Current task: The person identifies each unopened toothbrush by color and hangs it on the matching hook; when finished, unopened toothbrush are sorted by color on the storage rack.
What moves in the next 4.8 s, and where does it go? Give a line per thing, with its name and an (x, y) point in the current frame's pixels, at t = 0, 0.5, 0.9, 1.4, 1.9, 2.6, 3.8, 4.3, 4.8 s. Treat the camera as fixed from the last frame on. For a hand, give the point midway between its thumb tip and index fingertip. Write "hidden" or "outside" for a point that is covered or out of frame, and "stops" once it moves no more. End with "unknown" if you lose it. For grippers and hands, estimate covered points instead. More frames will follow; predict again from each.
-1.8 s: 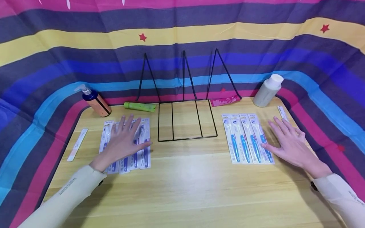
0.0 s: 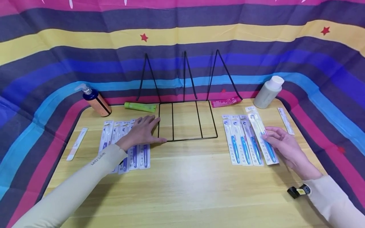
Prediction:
packaged blue toothbrush: (262, 135) (226, 130) (212, 118) (199, 116) (190, 93) (187, 75) stops
right hand: (264, 133) (232, 131) (216, 126) (204, 123) (195, 100) (191, 81) (257, 131) (255, 140) (259, 137)

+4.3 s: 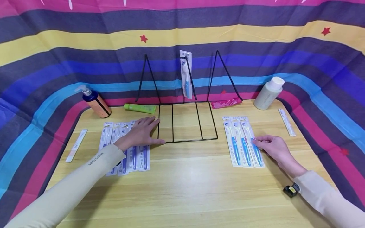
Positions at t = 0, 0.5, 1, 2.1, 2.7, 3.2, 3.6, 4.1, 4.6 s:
packaged blue toothbrush: (252, 141) (258, 140) (232, 132) (195, 114) (187, 87) (187, 82) stops
right hand: (255, 141) (259, 138) (235, 136) (202, 121) (196, 90) (199, 87) (217, 98) (241, 125) (248, 141)

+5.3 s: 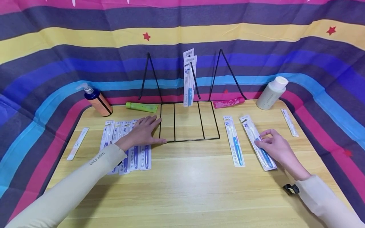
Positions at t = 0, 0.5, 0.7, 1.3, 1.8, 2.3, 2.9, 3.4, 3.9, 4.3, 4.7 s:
packaged blue toothbrush: (258, 142) (227, 132) (221, 126) (204, 113) (191, 96) (190, 89) stops
packaged blue toothbrush: (234, 141) (234, 141) (234, 141) (234, 141) (234, 141) (234, 141) (234, 141) (229, 140) (241, 140) (231, 135) (219, 122)
right hand: (259, 140) (233, 140) (227, 135) (209, 125) (196, 107) (194, 103) (223, 124) (233, 139) (242, 138) (235, 136) (222, 130)

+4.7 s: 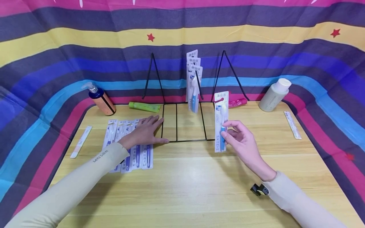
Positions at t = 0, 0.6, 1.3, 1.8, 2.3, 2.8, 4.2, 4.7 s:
packaged blue toothbrush: (221, 122) (206, 113) (196, 100) stops
packaged purple toothbrush: (109, 136) (109, 136) (109, 136) (109, 136) (109, 136) (109, 136) (103, 146) (114, 125)
right hand: (224, 130) (209, 124) (198, 111) (207, 114) (215, 127) stops

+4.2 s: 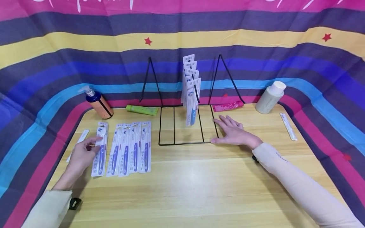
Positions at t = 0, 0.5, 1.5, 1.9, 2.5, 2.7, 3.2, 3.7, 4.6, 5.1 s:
packaged purple toothbrush: (100, 149) (111, 128) (142, 125) (145, 118) (151, 89) (152, 83) stops
packaged purple toothbrush: (115, 151) (115, 151) (115, 151) (115, 151) (115, 151) (115, 151) (115, 151) (115, 151) (115, 149) (108, 148)
left hand: (96, 142) (104, 129) (136, 134) (140, 125) (145, 95) (146, 88) (142, 90) (126, 118) (110, 145) (103, 143)

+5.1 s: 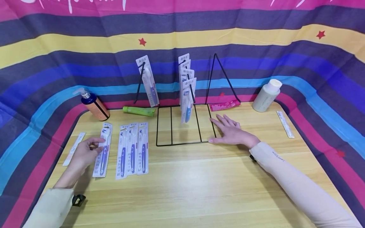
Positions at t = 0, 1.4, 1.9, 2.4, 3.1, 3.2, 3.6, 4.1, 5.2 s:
packaged purple toothbrush: (103, 150) (135, 126) (140, 122) (142, 112) (146, 90) stops
packaged purple toothbrush: (122, 152) (122, 152) (122, 152) (122, 152) (122, 152) (122, 152) (122, 152) (122, 152) (109, 144)
left hand: (99, 145) (128, 135) (133, 130) (135, 119) (140, 96) (140, 96) (132, 108) (119, 135) (105, 134)

